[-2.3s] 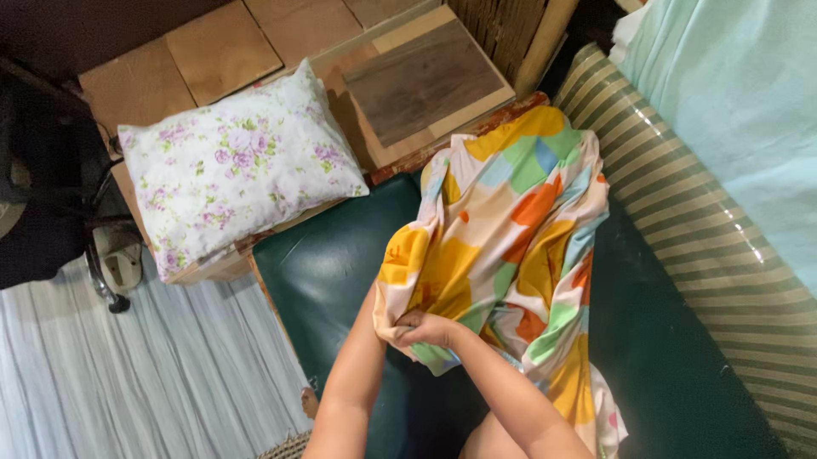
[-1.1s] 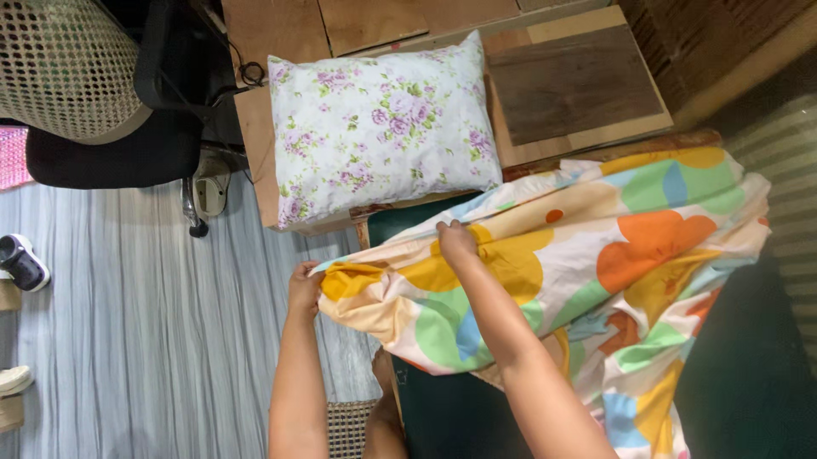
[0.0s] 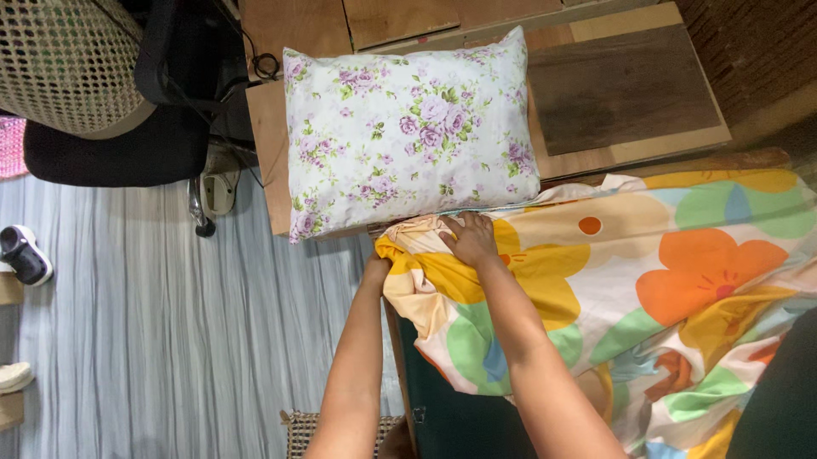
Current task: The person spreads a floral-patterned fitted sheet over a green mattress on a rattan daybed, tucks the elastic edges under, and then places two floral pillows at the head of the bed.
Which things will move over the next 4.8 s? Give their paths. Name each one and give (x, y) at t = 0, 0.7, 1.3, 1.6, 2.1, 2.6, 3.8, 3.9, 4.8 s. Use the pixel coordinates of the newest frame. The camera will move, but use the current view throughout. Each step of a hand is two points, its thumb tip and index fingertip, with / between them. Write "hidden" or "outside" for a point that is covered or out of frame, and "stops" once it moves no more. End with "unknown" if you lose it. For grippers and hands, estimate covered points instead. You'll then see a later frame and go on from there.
colorful floral fitted sheet: (613, 287) (616, 292) (618, 300) (608, 315) (604, 297) (575, 293) (590, 297) (586, 301) (597, 298)
left hand: (395, 255)/(395, 242) (411, 310)/(409, 307) (417, 330)/(407, 305) (469, 378)/(476, 356) (488, 332)/(483, 309) (519, 309)/(525, 302) (530, 309)/(531, 309) stops
right hand: (442, 236)/(444, 218) (439, 235)/(453, 231) (540, 308)/(551, 275) (540, 343)/(542, 310) (555, 305)/(548, 298) (573, 207)/(578, 195) (567, 196)/(578, 194) (566, 200)/(577, 204) (580, 201)/(590, 196)

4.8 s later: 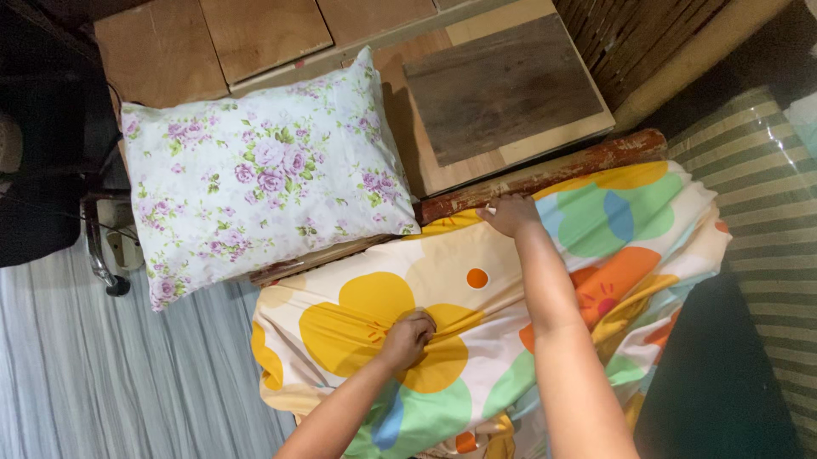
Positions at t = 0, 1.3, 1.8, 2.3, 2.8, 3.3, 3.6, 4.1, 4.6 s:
colorful floral fitted sheet: (498, 312) (497, 309) (499, 311) (489, 328) (492, 317) (486, 354) (485, 419) (482, 424) outside
left hand: (428, 334)/(428, 334) (426, 335)/(427, 333) (425, 335)/(425, 334) (421, 336)/(421, 337) (408, 415)/(408, 377) (332, 387)/(329, 377) (295, 397)/(297, 393) (288, 418)/(292, 415) outside
right hand: (477, 211)/(492, 201) (477, 204)/(498, 211) (481, 202)/(502, 197) (491, 243)/(501, 222) (447, 343)/(455, 315) (341, 437)/(349, 380) (315, 424)/(336, 410) (299, 426)/(318, 407) outside

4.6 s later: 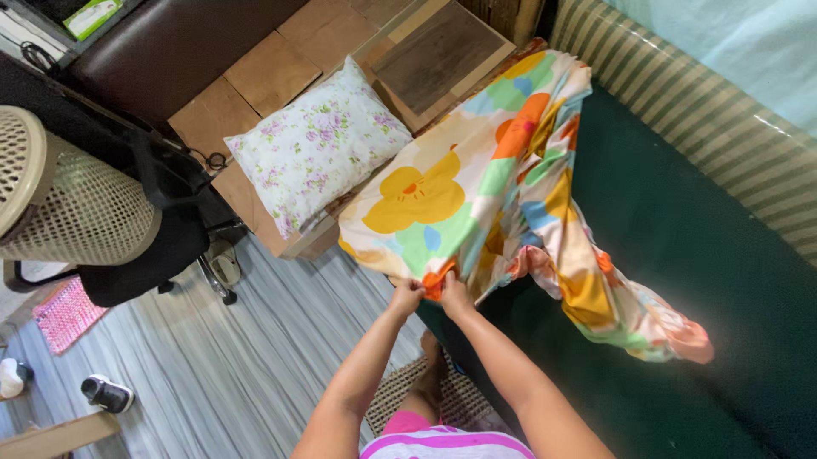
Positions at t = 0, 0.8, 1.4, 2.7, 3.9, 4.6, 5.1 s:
colorful floral fitted sheet: (498, 198) (516, 250) (556, 292) (657, 379) outside outside outside
left hand: (431, 285)/(428, 281) (510, 409)/(508, 383) (531, 417)/(499, 399) outside outside outside outside
right hand: (436, 277)/(443, 270) (504, 415)/(508, 406) outside/(592, 453) outside outside outside outside

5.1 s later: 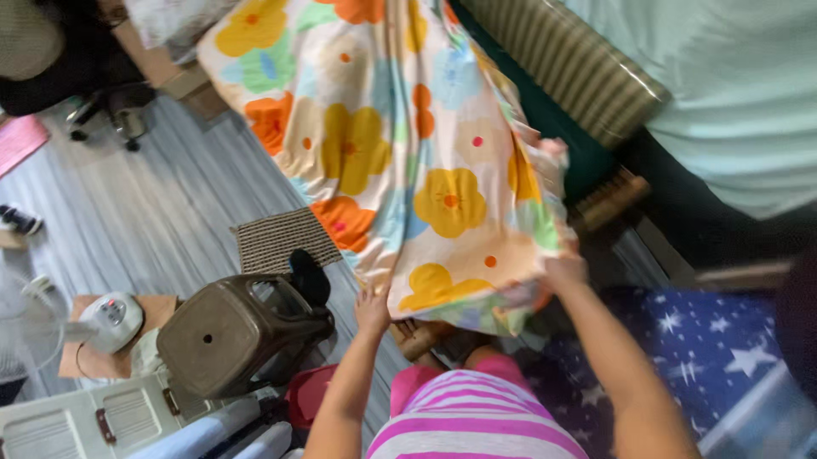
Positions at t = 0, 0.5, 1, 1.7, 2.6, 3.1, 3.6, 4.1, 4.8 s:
colorful floral fitted sheet: (396, 159) (392, 110) (428, 142) (432, 130) (431, 155) (439, 151) (432, 152) (422, 161) (434, 173)
left hand: (383, 307)/(387, 281) (506, 254)/(501, 230) (527, 265)/(518, 261) (568, 267)/(548, 244) (572, 273)/(575, 248) (580, 274)/(578, 263) (546, 264)/(547, 264) (501, 279)/(496, 271) (433, 340)/(416, 348)
right hand: (541, 273)/(546, 263) (508, 234)/(513, 237) (619, 129)/(629, 97) (684, 177)/(685, 184) (635, 194)/(641, 197) (633, 215)/(616, 213) (644, 205)/(632, 206) (528, 218)/(527, 214) (439, 257)/(433, 253)

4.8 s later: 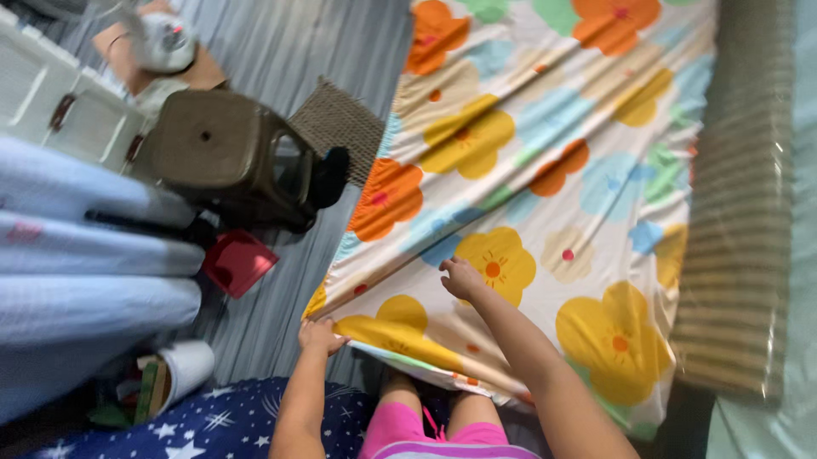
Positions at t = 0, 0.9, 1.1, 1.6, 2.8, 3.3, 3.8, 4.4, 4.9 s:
colorful floral fitted sheet: (536, 204) (519, 173) (523, 182) (517, 186) (525, 193) stops
left hand: (349, 337)/(330, 323) (320, 308)/(311, 295) (333, 309)/(325, 296) (338, 282)/(328, 284) (371, 258)/(359, 242) (459, 293)/(454, 263) (509, 296)/(515, 263) (608, 304)/(615, 276) (588, 274)/(594, 249)
right hand: (443, 280)/(443, 270) (407, 256)/(401, 243) (396, 259)/(393, 241) (396, 259)/(394, 242) (462, 259)/(459, 253) (546, 288)/(547, 280) (642, 321)/(645, 314) (716, 302)/(722, 294) (676, 272)/(691, 263)

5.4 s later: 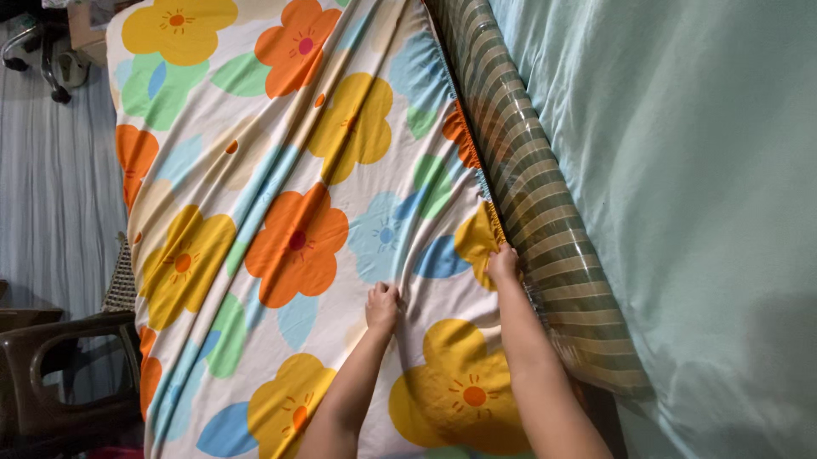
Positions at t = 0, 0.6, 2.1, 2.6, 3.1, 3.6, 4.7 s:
colorful floral fitted sheet: (306, 242) (320, 248) (323, 247) (318, 231) (318, 231) (318, 231) (336, 219)
green and beige striped cushion: (523, 179) (523, 179) (523, 179) (491, 149) (480, 111) (483, 107) (492, 109)
left hand: (398, 299)/(398, 297) (445, 328)/(446, 326) (471, 439)/(481, 420) (480, 370)/(488, 345) (497, 324)/(493, 304) (521, 304)/(510, 286) (560, 284)/(552, 289)
right hand: (492, 247)/(495, 240) (507, 266)/(508, 266) (552, 403)/(565, 393) (526, 317)/(539, 298) (535, 247)/(569, 223) (534, 222)/(559, 194) (567, 266)/(573, 245)

